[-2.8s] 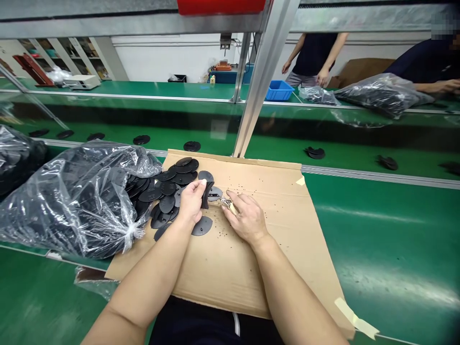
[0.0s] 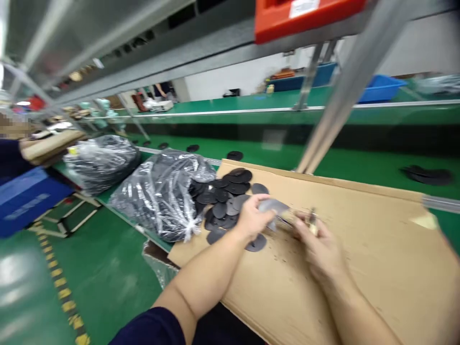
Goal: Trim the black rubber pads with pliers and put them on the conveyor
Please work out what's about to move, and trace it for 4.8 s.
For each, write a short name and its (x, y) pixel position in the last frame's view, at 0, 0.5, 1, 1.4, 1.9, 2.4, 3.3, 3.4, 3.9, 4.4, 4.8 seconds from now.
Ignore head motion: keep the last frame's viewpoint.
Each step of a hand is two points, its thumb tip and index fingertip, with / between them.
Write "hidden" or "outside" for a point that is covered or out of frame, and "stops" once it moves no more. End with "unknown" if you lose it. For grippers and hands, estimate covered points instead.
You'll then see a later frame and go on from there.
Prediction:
pliers with cream handles: (311, 223) (316, 227) (285, 232) (285, 231) (286, 232) (277, 230) (278, 227) (279, 227) (279, 229) (290, 229) (250, 247)
curved black rubber pad: (273, 208) (285, 210) (274, 211) (277, 212) (276, 210) (264, 209) (266, 212) (266, 213) (268, 216) (264, 212) (256, 194)
flat black oval disc: (256, 242) (256, 242) (256, 242) (256, 242) (256, 242) (256, 242) (256, 242) (256, 242) (256, 242) (256, 242) (244, 236)
left hand: (277, 210)/(268, 196) (285, 205)/(280, 208) (273, 198)/(270, 202) (278, 201)/(276, 203) (278, 204)/(272, 198) (270, 199)/(266, 201) (273, 204)/(272, 204) (273, 204)/(272, 204) (276, 207)/(271, 205) (272, 201)/(273, 203) (256, 194)/(251, 189)
right hand: (293, 219)/(292, 214) (294, 219)/(301, 215) (266, 229)/(273, 223) (270, 231)/(274, 216) (270, 229)/(275, 219) (268, 231)/(271, 218) (280, 232)/(278, 219) (281, 232)/(279, 221) (286, 237)/(281, 229) (286, 231)/(280, 224) (254, 249)/(247, 241)

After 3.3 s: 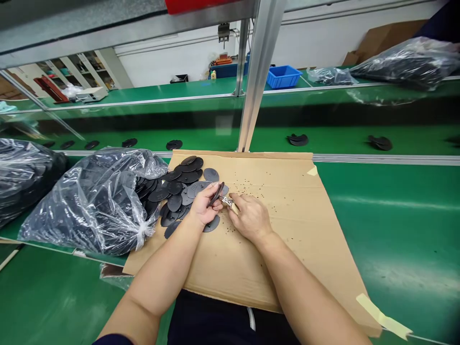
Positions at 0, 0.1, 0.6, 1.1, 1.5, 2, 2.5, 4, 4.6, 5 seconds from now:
pliers with cream handles: (229, 203) (230, 203) (230, 205) (237, 202) (208, 229) (250, 196) (251, 198) (261, 190) (263, 191) (267, 189)
curved black rubber pad: (216, 194) (217, 194) (218, 197) (214, 193) (206, 178) (217, 181) (222, 189) (234, 198) (237, 197) (237, 199)
flat black oval disc: (211, 223) (211, 223) (211, 223) (211, 223) (202, 221) (232, 199) (234, 193) (241, 201) (246, 199) (246, 200)
left hand: (220, 184)/(221, 184) (220, 185)/(221, 184) (223, 187)/(221, 186) (219, 182)/(221, 183) (206, 179)/(201, 175) (222, 186)/(214, 182) (231, 193)/(226, 183) (244, 200)/(239, 191) stops
right hand: (231, 207)/(229, 197) (232, 207)/(229, 198) (235, 210)/(232, 204) (235, 205)/(229, 201) (211, 229)/(205, 225) (236, 200)/(239, 195) (243, 192)/(244, 193) (254, 185)/(249, 196) (265, 187)/(249, 189) (264, 185)/(250, 191)

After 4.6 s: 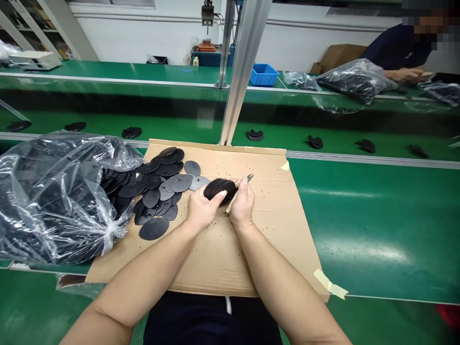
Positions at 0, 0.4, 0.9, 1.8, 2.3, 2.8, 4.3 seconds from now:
curved black rubber pad: (218, 190) (220, 192) (220, 190) (215, 188) (213, 188) (208, 183) (197, 178)
flat black oval disc: (227, 192) (227, 193) (227, 192) (222, 189) (221, 189) (212, 185) (203, 177)
left hand: (226, 192)/(221, 183) (227, 194)/(222, 184) (227, 193)/(222, 185) (225, 189)/(219, 181) (223, 190)/(217, 182) (213, 182)/(211, 175) (200, 178)/(204, 171)
right hand: (246, 180)/(230, 182) (245, 178)/(232, 184) (244, 175)/(232, 184) (233, 178)/(226, 185) (234, 177)/(227, 186) (232, 180)/(228, 177) (240, 179)/(239, 174)

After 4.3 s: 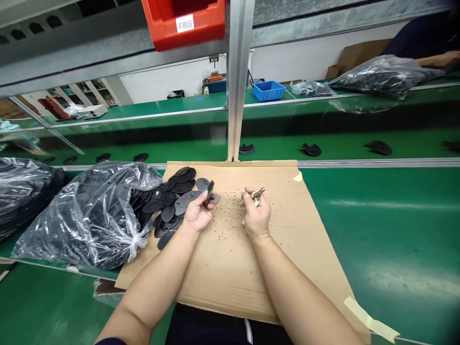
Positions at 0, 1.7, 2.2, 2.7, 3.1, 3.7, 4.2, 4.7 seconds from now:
pliers with cream handles: (255, 196) (250, 200) (244, 202) (248, 199) (231, 202) (223, 207) (224, 209) (228, 205)
curved black rubber pad: (209, 194) hidden hidden (172, 157) stops
curved black rubber pad: (247, 149) (247, 149) (247, 149) (209, 146) (198, 204) (197, 201) (198, 203) (196, 199)
right hand: (246, 193)/(246, 189) (239, 194)/(243, 192) (233, 200)/(240, 192) (231, 194)/(247, 187) (220, 206)/(227, 188) (220, 210)/(219, 195) (229, 214)/(218, 200) (227, 211)/(223, 195)

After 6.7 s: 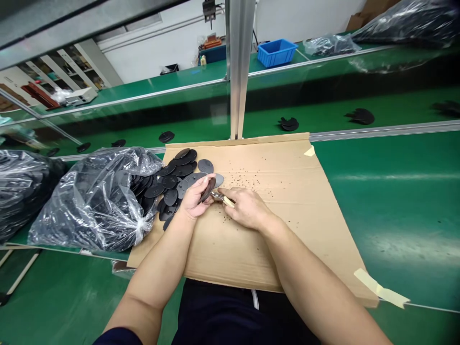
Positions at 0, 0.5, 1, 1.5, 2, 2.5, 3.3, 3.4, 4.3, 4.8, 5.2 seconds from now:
pliers with cream handles: (223, 198) (227, 193) (213, 172) (249, 169) (239, 176) (241, 175) (240, 173) (239, 172) (236, 173) (239, 176) (231, 187)
curved black rubber pad: (207, 189) (206, 180) (205, 169) (223, 177) (216, 177) (218, 180) (223, 185) (223, 184) (218, 183) (217, 181) (220, 184)
flat dark gray oval disc: (217, 180) (217, 180) (210, 182) (227, 176) (219, 181) (220, 182) (224, 185) (223, 185) (221, 183) stops
left hand: (211, 178)/(214, 175) (206, 172)/(207, 170) (196, 174)/(190, 174) (213, 176)/(216, 180) (217, 180)/(211, 172) (219, 182)/(217, 174) (229, 188)/(225, 179) (227, 187)/(223, 179) (226, 184)/(221, 176) (214, 180)/(217, 177) (215, 183)/(219, 180)
right hand: (228, 204)/(216, 192) (231, 199)/(222, 189) (211, 177)/(211, 172) (234, 170)/(239, 163) (225, 179)/(229, 173) (228, 175)/(232, 171) (231, 171)/(232, 181) (230, 171)/(230, 178) (226, 172)/(226, 176) (225, 180)/(225, 175) (221, 186)/(218, 184)

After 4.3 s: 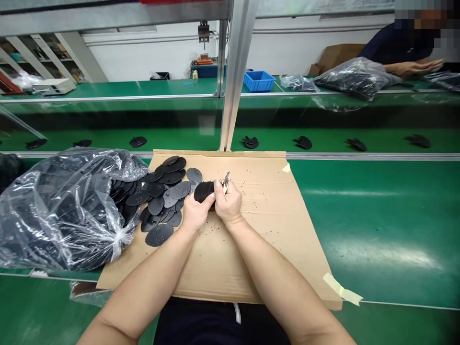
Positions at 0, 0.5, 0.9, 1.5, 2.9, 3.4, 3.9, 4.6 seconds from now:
pliers with cream handles: (226, 183) (229, 186) (222, 197) (220, 198) (239, 186) (235, 184) (216, 193) (214, 194)
curved black rubber pad: (204, 192) (203, 189) (206, 192) (202, 191) (177, 137) stops
curved black rubber pad: (250, 142) (250, 142) (250, 142) (250, 142) hidden (199, 163) (186, 188) (184, 188)
left hand: (216, 193)/(211, 186) (203, 188)/(206, 186) (204, 192)/(208, 189) (201, 190)/(206, 187) unknown
right hand: (217, 182)/(216, 185) (216, 189)/(216, 184) (212, 196)/(209, 193) (211, 198)/(208, 190) (233, 181)/(234, 177) (225, 182)/(227, 174) (211, 197)/(209, 186) (211, 197)/(208, 187)

